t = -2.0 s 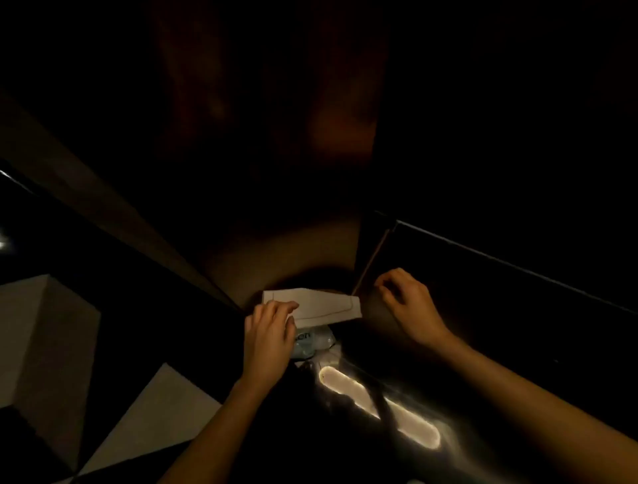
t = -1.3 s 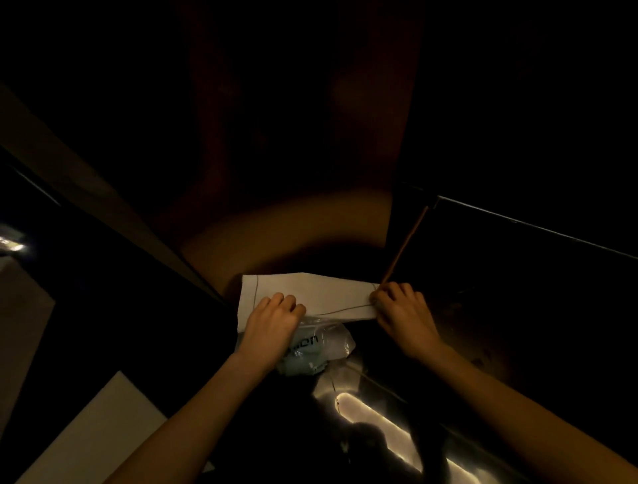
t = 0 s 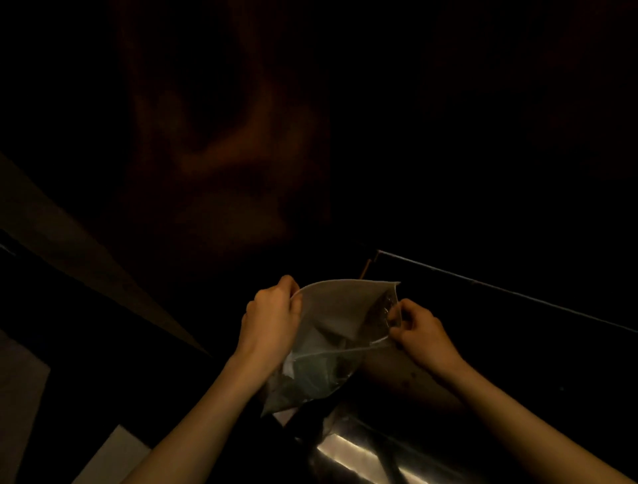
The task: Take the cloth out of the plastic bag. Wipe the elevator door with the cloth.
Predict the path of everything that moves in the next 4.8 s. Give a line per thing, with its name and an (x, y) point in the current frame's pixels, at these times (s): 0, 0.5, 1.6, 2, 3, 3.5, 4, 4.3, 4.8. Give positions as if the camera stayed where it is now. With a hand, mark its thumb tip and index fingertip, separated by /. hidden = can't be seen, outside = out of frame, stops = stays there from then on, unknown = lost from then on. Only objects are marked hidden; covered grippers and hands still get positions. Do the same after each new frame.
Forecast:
light blue cleaning cloth: (319, 369) hidden hidden outside hidden hidden hidden hidden hidden

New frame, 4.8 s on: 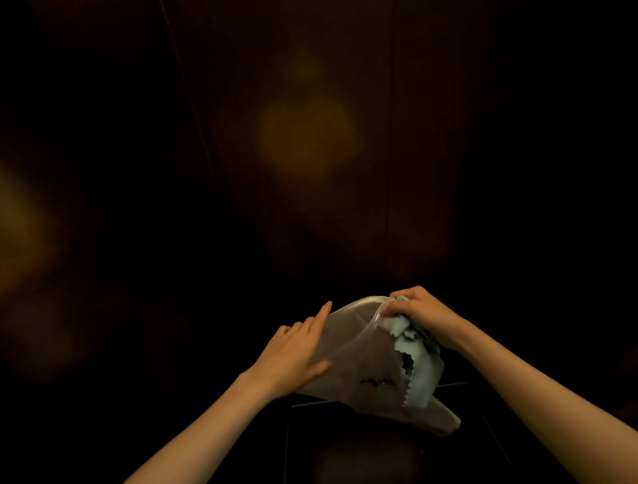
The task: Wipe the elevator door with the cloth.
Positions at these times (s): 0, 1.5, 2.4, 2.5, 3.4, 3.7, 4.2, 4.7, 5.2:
white translucent plastic zip bag: (361, 367) (331, 238) (335, 229) (336, 225) (329, 214) (328, 190) (332, 165) (331, 146) (337, 133)
light blue cleaning cloth: (419, 359) (393, 182) (391, 156) (391, 150) (388, 109) (392, 67) (397, 57) (400, 43) (401, 22)
left hand: (336, 355)/(330, 294) (348, 205)/(338, 215) (353, 199)/(340, 204) (355, 192)/(346, 199) (347, 182)/(337, 190) (348, 149)/(339, 152) (351, 116)/(339, 119) (340, 97)/(340, 94) (343, 81)/(346, 76)
right hand: (378, 308)/(389, 316) (394, 161)/(397, 151) (382, 165)/(385, 142) (382, 158)/(385, 134) (381, 117)/(384, 88) (389, 70)/(390, 42) (390, 63)/(394, 34) (395, 53)/(400, 18) (397, 32)/outside

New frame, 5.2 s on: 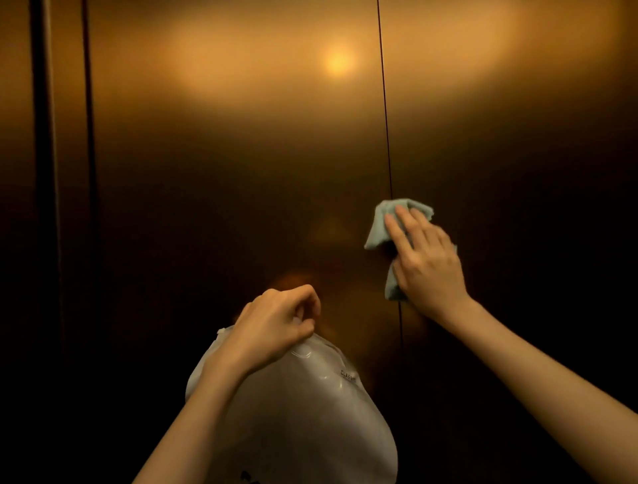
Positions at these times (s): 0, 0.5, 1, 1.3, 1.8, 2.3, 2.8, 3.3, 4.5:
white translucent plastic zip bag: (294, 419) (288, 374) (298, 317) (291, 298) (305, 250) (305, 157) (306, 128) (296, 120) (306, 285)
light blue cleaning cloth: (402, 242) (399, 185) (397, 135) (396, 144) (379, 89) outside outside outside (385, 152)
left hand: (314, 318)/(318, 313) (313, 270)/(314, 268) (333, 237)/(318, 235) (321, 219)/(305, 226) (326, 166)/(304, 174) (321, 80)/(299, 93) (319, 47)/(300, 61) (306, 48)/(287, 59) (329, 236)/(311, 241)
right hand: (397, 252)/(392, 215) (394, 197)/(392, 160) (394, 134)/(388, 93) (394, 158)/(391, 124) (379, 84)/(375, 49) outside outside outside (386, 163)/(372, 129)

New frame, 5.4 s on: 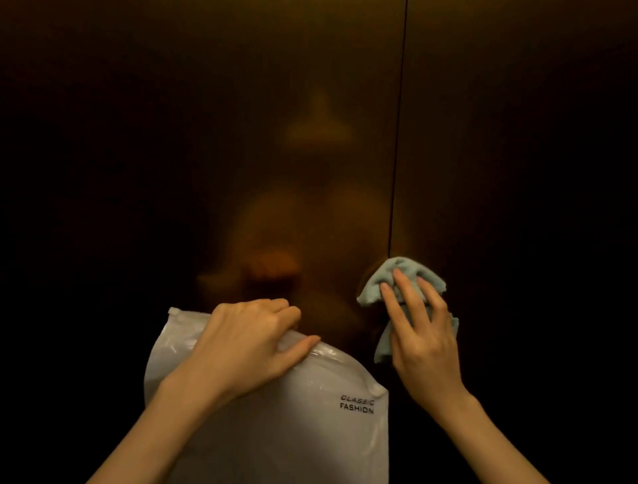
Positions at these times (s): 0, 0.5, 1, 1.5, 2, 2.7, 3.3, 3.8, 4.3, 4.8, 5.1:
white translucent plastic zip bag: (274, 424) outside outside outside outside outside outside outside outside outside outside
light blue cleaning cloth: (401, 297) (387, 350) (388, 386) (379, 424) (376, 459) outside outside outside outside outside outside
left hand: (316, 336)/(280, 344) (291, 398)/(282, 407) (265, 455)/(260, 469) outside outside outside outside outside outside outside outside
right hand: (400, 318)/(390, 279) (391, 361)/(388, 323) (393, 394)/(394, 353) (386, 437)/(385, 393) (382, 474)/(379, 428) outside outside outside outside outside outside

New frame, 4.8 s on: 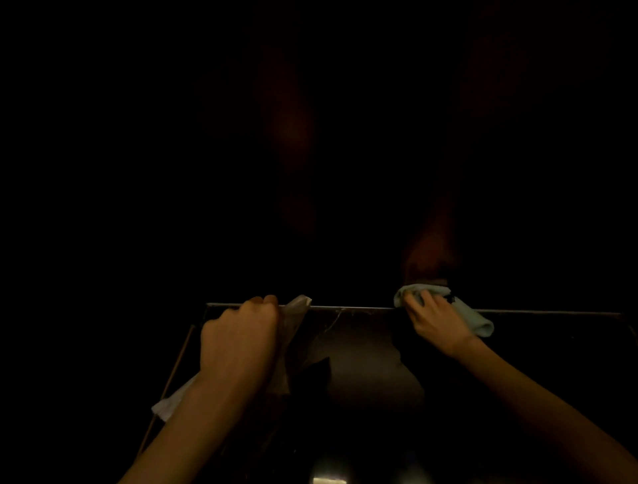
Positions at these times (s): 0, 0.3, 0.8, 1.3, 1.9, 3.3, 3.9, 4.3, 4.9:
white translucent plastic zip bag: (274, 379) (275, 376) (267, 354) (289, 322) (305, 245) (272, 321) (253, 346) (263, 344) (253, 327)
light blue cleaning cloth: (444, 304) (438, 302) (467, 214) outside hidden (400, 257) (380, 312) (386, 304) (397, 230)
left hand: (277, 308)/(273, 297) (279, 312)/(275, 299) (296, 261)/(292, 254) (292, 204)/(291, 197) (319, 116)/(305, 136) (287, 234)/(286, 228) (263, 255)/(261, 245) (274, 257)/(271, 249) (260, 233)/(252, 228)
right hand: (445, 336)/(431, 313) (418, 316)/(405, 303) (449, 232)/(427, 211) (539, 6)/outside unknown

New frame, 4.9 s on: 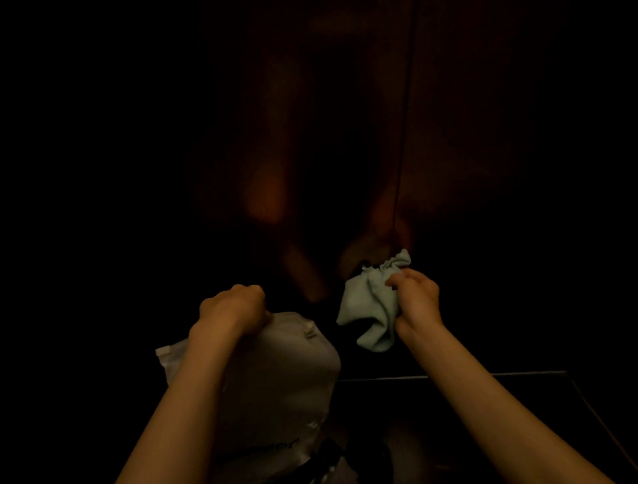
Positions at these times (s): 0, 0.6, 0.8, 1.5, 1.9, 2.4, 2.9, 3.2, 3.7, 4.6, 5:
white translucent plastic zip bag: (261, 391) (264, 381) (255, 379) (265, 388) (268, 392) (264, 386) (273, 396) (291, 399) (292, 397) (329, 371) (352, 377)
light blue cleaning cloth: (373, 302) (369, 200) (368, 247) (399, 332) (404, 363) (422, 376) (511, 379) (433, 374) (478, 367) (479, 376) (534, 381)
left hand: (269, 309)/(261, 305) (270, 299)/(263, 300) (265, 297)/(260, 298) (278, 308)/(272, 308) (281, 314)/(274, 314) (281, 317)/(276, 323) (293, 333)/(287, 340) (313, 324)/(306, 325) (318, 317)/(310, 317) (353, 304)/(344, 310) (374, 310)/(364, 310)
right hand: (387, 283)/(385, 276) (380, 189)/(390, 146) (379, 248)/(379, 210) (399, 353)/(387, 321) (387, 375)/(380, 358) (399, 388)/(395, 381) (479, 391)/(478, 384) (435, 424)/(428, 403) (461, 391)/(460, 374) (460, 403)/(462, 403) (503, 393)/(501, 386)

